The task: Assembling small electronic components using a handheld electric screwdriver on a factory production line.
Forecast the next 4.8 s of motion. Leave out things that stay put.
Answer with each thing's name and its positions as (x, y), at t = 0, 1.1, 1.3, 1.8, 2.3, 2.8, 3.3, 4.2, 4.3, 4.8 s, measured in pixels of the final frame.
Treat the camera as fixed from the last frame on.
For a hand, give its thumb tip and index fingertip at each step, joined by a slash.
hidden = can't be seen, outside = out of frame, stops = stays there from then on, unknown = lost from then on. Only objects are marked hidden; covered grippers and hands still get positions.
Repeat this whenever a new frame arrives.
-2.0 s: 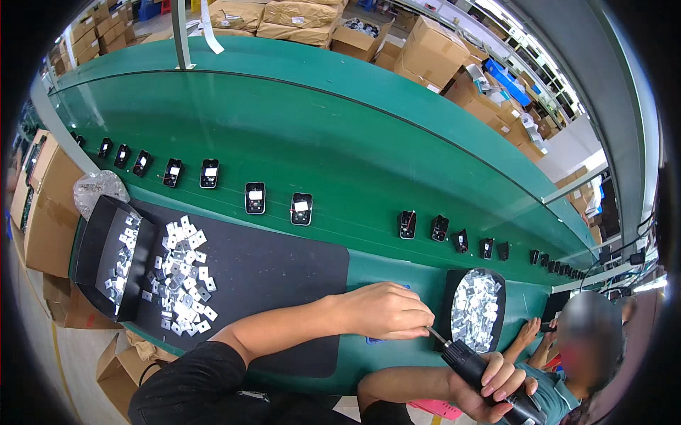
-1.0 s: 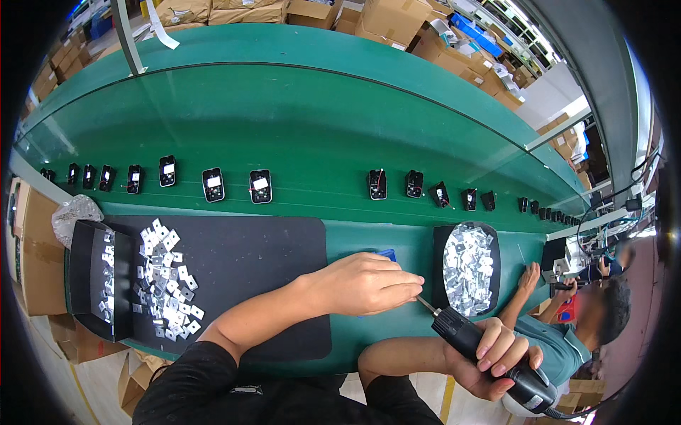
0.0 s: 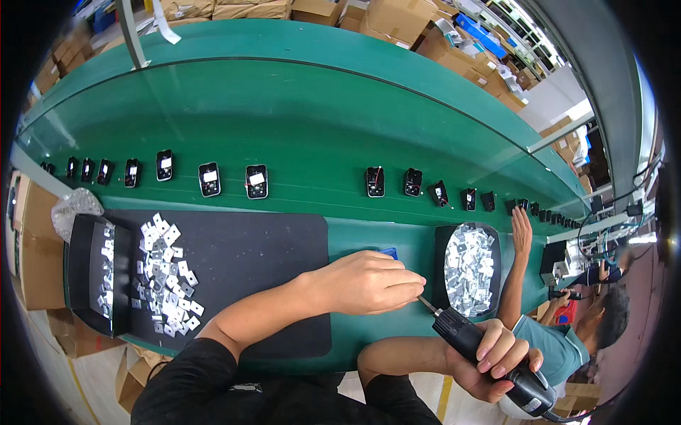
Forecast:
black electric screwdriver: (492, 359) (507, 348) (509, 349) (512, 348) (516, 351) (520, 352) (519, 350) (515, 337) stops
black plastic housing: (375, 181) (375, 181) (375, 181) (375, 181) (375, 181) (375, 181) (380, 180) (458, 301) (460, 304) (459, 308)
small square metal plate: hidden (194, 276) (220, 276) (221, 276) (341, 178) (357, 171) (358, 174) (424, 284) (425, 286) (429, 292)
tiny silver screw: (419, 296) (436, 308) (437, 311) (439, 310) (451, 314) (463, 314) (465, 312) hidden hidden hidden
left hand: (409, 300)/(417, 289) (197, 283)/(196, 272) (211, 282)/(213, 275) (221, 280)/(211, 279) (338, 181)/(328, 177) (354, 174)/(346, 171) (355, 180)/(354, 153) (396, 302)/(435, 259) (397, 304)/(437, 260) (400, 309)/(441, 267)
right hand: (507, 389)/(537, 362) (527, 365)/(548, 338) (527, 366)/(547, 339) (528, 365)/(548, 334) (522, 367)/(543, 340) (521, 370)/(542, 344) (520, 364)/(538, 340) (516, 343)/(540, 318) stops

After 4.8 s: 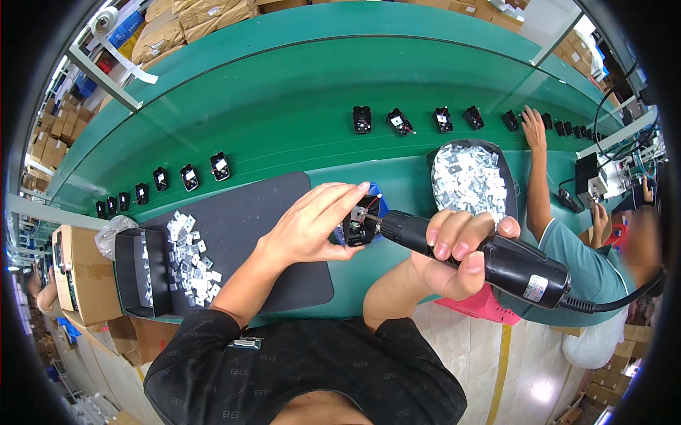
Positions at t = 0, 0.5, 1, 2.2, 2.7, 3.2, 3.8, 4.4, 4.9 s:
black electric screwdriver: (476, 255) (479, 267) (481, 263) (505, 273) (507, 266) (512, 263) (508, 262) (516, 260) (519, 256)
black plastic housing: (362, 220) (367, 216) (370, 216) (299, 140) (293, 141) stops
small square metal plate: (359, 214) (362, 210) (365, 209) (298, 139) (292, 140) stops
left hand: (355, 241)/(367, 185) (358, 238)/(370, 187) (367, 238)/(372, 185) (307, 155)/(294, 125) (372, 226)/(377, 214) (379, 221)/(377, 216) (387, 220)/(389, 211) (389, 219)/(394, 213) (398, 224)/(402, 214)
right hand: (472, 256)/(511, 223) (478, 273)/(518, 236) (481, 268)/(516, 232) (504, 279)/(537, 250) (507, 267)/(536, 238) (511, 263)/(539, 236) (509, 275)/(538, 240) (519, 279)/(546, 240) (521, 276)/(547, 235)

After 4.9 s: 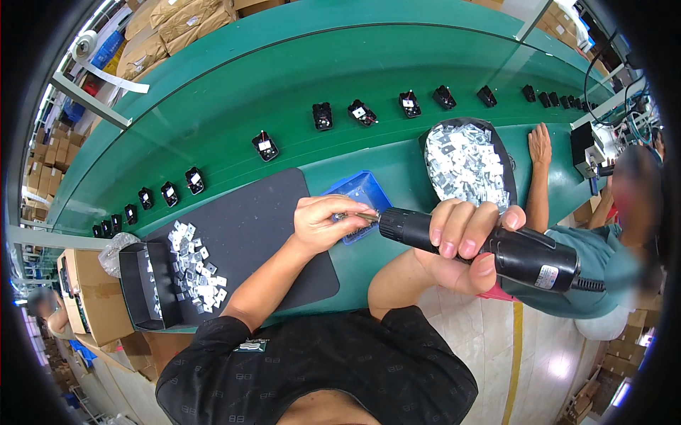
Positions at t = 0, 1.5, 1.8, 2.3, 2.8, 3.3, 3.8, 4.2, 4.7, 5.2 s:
black electric screwdriver: (481, 248) (479, 229) (488, 224) (493, 217) (498, 218) (508, 216) (510, 212) (498, 211) (485, 213) (490, 216)
black plastic housing: (321, 116) (321, 116) (321, 116) (321, 116) (321, 116) (321, 116) (319, 115) (347, 139) (378, 177) (386, 180)
small square metal plate: hidden hidden hidden (196, 249) (219, 199) (307, 119) (309, 120) (332, 147) (362, 183) (366, 185)
tiny silver screw: (358, 214) (356, 213) (377, 208) (393, 197) (398, 192) (411, 183) (415, 180) (396, 175) hidden hidden
left hand: (363, 218)/(365, 208) (345, 223)/(343, 189) (215, 229)/(209, 224) (201, 249)/(196, 247) (219, 205)/(215, 202) (305, 120)/(300, 119) (310, 137)/(303, 102) (342, 173)/(338, 124) (374, 213)/(370, 153) (376, 215)/(375, 155)
right hand: (486, 269)/(515, 220) (495, 239)/(518, 187) (513, 237)/(527, 194) (520, 226)/(534, 186) (522, 229)/(537, 188) (516, 230)/(534, 192) (512, 226)/(531, 187) (504, 221)/(525, 181) (489, 222)/(512, 186) (486, 217)/(513, 192)

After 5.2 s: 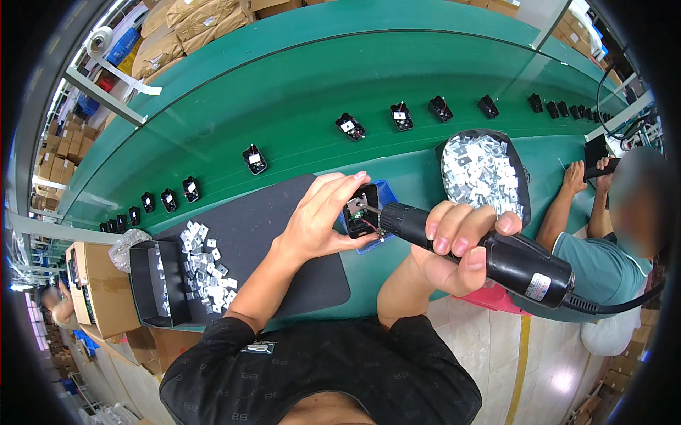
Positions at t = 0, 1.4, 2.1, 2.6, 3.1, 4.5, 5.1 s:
black electric screwdriver: (478, 251) (491, 246) (491, 224) (490, 234) (496, 237) stops
black plastic housing: (362, 210) (371, 223) (370, 221) (372, 224) hidden (373, 220) (373, 220)
small square metal plate: (358, 204) (365, 216) (363, 214) (366, 216) hidden (367, 213) (368, 213)
left hand: (369, 233)/(365, 174) (374, 253)/(380, 182) (366, 248)/(368, 181) (373, 249)/(377, 182) unknown
right hand: (472, 253)/(508, 225) (489, 261)/(521, 212) (531, 257)/(504, 176) (544, 275)/(505, 221) (547, 279)/(522, 206) (530, 305)/(508, 230) (534, 306)/(508, 234)

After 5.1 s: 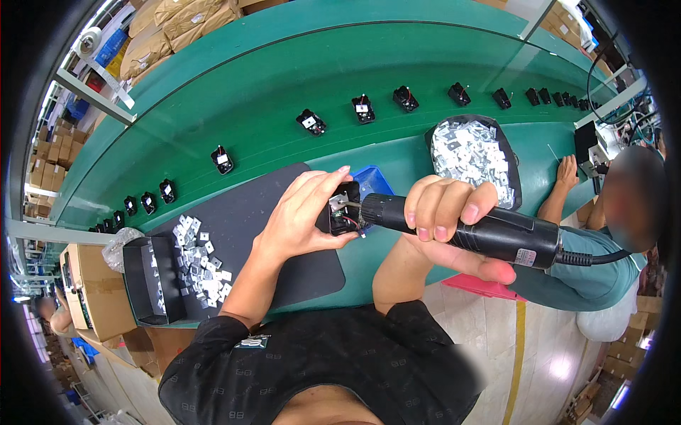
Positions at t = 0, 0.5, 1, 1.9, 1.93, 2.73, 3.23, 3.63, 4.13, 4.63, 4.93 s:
black electric screwdriver: (464, 227) (466, 227) (462, 224) (499, 203) (499, 204) (509, 210) (503, 214) (504, 213) (506, 213) (516, 202) (499, 186)
black plastic housing: (343, 208) (344, 207) (345, 204) (268, 143) stops
small square metal plate: (339, 201) (340, 201) (340, 196) (267, 141) stops
right hand: (507, 292)/(474, 220) (511, 290)/(478, 219) (497, 287)/(460, 221) (492, 201)/(510, 157) (493, 202)/(509, 157) (506, 210)/(523, 168) (515, 234)/(527, 176) (514, 235)/(526, 179) (510, 241)/(524, 178) (507, 229)/(539, 149) (495, 190)/(517, 132)

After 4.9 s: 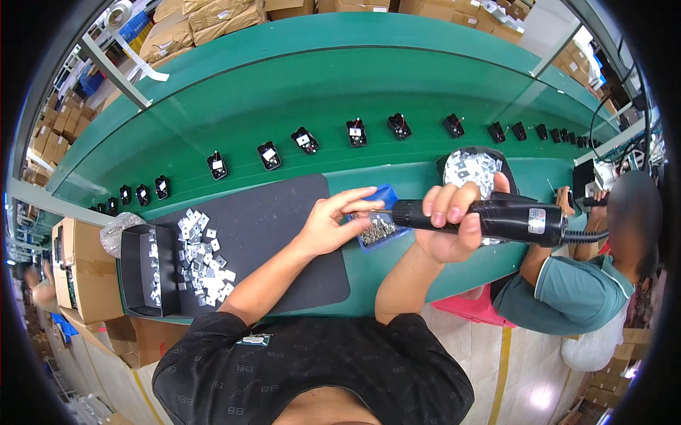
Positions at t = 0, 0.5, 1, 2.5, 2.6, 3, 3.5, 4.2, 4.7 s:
black electric screwdriver: (481, 219) (491, 220) (473, 220) (506, 238) (509, 235) (516, 234) (523, 239) (513, 235) (513, 230)
black plastic housing: (305, 140) (303, 142) (365, 206) (317, 152) stops
tiny silver screw: (371, 211) (388, 201) hidden hidden hidden hidden hidden hidden hidden
left hand: (367, 218)/(370, 192) (310, 158)/(294, 126) (367, 232)/(370, 180) (319, 165)/(318, 135) (318, 166)/(316, 135) (389, 212)/(398, 208) (392, 213)/(392, 212) (382, 201)/(389, 197) (387, 206)/(398, 200)
right hand: (476, 222)/(504, 171) (490, 219)/(522, 180) (461, 217)/(503, 174) (509, 229)/(546, 203) (513, 224)/(546, 201) (521, 225)/(548, 197) (528, 235)/(557, 209) (522, 241)/(547, 199) (519, 243)/(543, 199)

